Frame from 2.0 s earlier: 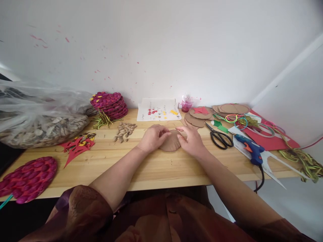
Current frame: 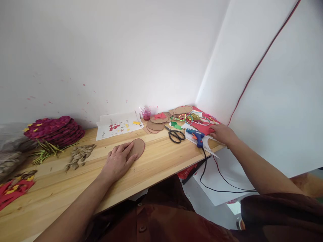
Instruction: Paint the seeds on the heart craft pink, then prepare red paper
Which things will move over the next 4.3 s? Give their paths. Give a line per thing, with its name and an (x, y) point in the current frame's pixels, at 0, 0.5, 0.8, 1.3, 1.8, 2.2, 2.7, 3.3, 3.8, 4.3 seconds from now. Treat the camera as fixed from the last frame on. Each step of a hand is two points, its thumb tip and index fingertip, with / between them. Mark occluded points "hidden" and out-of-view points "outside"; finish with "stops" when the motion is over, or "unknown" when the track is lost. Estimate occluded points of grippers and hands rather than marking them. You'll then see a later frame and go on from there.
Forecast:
red paper sheet: (204, 127) (204, 126) (203, 127) (203, 124) (201, 124) (201, 124) (201, 123) (201, 126) (199, 124) (204, 118)
right hand: (211, 132)/(210, 131) (212, 130)/(209, 131) (209, 132)/(209, 130) (211, 128)/(207, 125) (207, 127)/(206, 126) (210, 129)/(207, 125) (206, 127)/(206, 125) (208, 123)/(208, 122) (201, 125)/(203, 121) (192, 126)/(198, 127)

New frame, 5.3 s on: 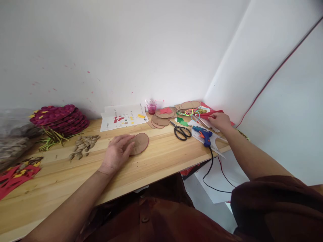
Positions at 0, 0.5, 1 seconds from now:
left hand: (134, 143)/(135, 137) (184, 132)/(188, 130) (202, 120)/(206, 120)

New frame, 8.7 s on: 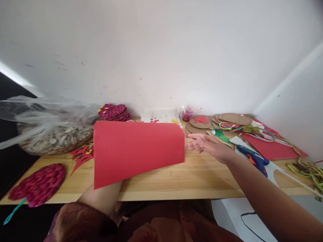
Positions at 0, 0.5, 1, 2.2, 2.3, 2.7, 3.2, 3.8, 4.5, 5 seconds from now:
red paper sheet: hidden (144, 145) (164, 142) (177, 153) (176, 156) (173, 154) (168, 156) (170, 147) (176, 159) (175, 159)
right hand: (195, 136)/(187, 136) (180, 144)/(179, 143) (200, 130)/(191, 128) (196, 138)/(192, 133) (195, 139)/(192, 134) (193, 142)/(192, 136) (189, 145)/(188, 137) (189, 145)/(191, 136) unknown

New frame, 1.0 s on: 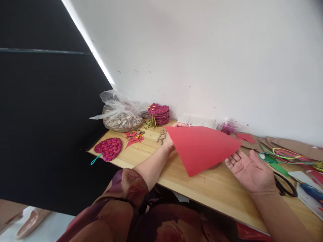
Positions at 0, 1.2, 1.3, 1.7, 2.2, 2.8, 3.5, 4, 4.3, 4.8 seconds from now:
red paper sheet: (202, 148) (217, 162) (216, 164) (215, 161) (207, 162) (211, 154) (218, 167) (216, 166) (210, 167) (209, 163)
left hand: (185, 123)/(186, 125) (196, 132)/(198, 132) (194, 133)/(197, 130) (199, 134)/(193, 118) (193, 144)/(183, 119) (196, 143)/(187, 120) (194, 143)/(191, 144) (192, 145)/(189, 147) (191, 146)/(188, 149) (187, 131)/(188, 130)
right hand: (248, 147)/(235, 143) (243, 153)/(237, 148) (241, 155)/(236, 148) (240, 157)/(236, 150) (233, 158)/(231, 150) (234, 158)/(236, 150) unknown

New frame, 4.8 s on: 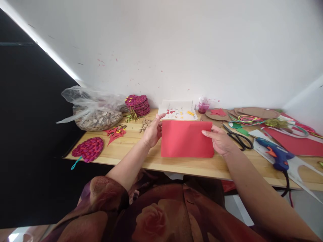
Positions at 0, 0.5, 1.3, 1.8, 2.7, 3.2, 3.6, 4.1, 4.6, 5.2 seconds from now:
red paper sheet: (187, 139) (188, 135) (194, 126) (193, 129) (186, 133) (185, 133) (187, 135) (186, 137) (188, 138) (189, 138)
left hand: (162, 114)/(166, 115) (178, 127)/(171, 122) (168, 125)/(161, 108) (178, 125)/(175, 124) (172, 125)/(170, 124) (171, 126)/(169, 124) (174, 127)/(171, 125) (177, 124)/(170, 125) (172, 120)/(169, 129) (176, 126)/(173, 128)
right hand: (201, 131)/(202, 127) (202, 129)/(202, 126) (206, 126)/(203, 124) (215, 119)/(204, 123) (210, 124)/(215, 120) (211, 124)/(215, 122) (209, 124)/(212, 123) (207, 125)/(212, 126) (208, 125)/(211, 126) (210, 124)/(215, 126)

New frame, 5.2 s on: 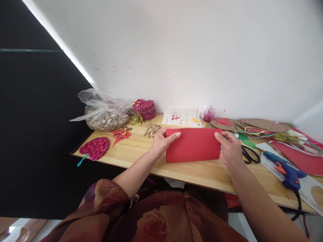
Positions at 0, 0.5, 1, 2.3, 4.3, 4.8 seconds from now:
red paper sheet: (193, 145) (194, 144) (193, 145) (194, 146) (189, 139) (189, 138)
left hand: (180, 133)/(178, 134) (180, 132)/(178, 133) (179, 133)/(176, 126) (179, 133)/(174, 130) (171, 123)/(169, 125) (169, 123)/(166, 124)
right hand: (215, 133)/(220, 136) (216, 133)/(221, 136) (215, 133)/(219, 135) (216, 133)/(220, 136) (218, 132)/(220, 129) unknown

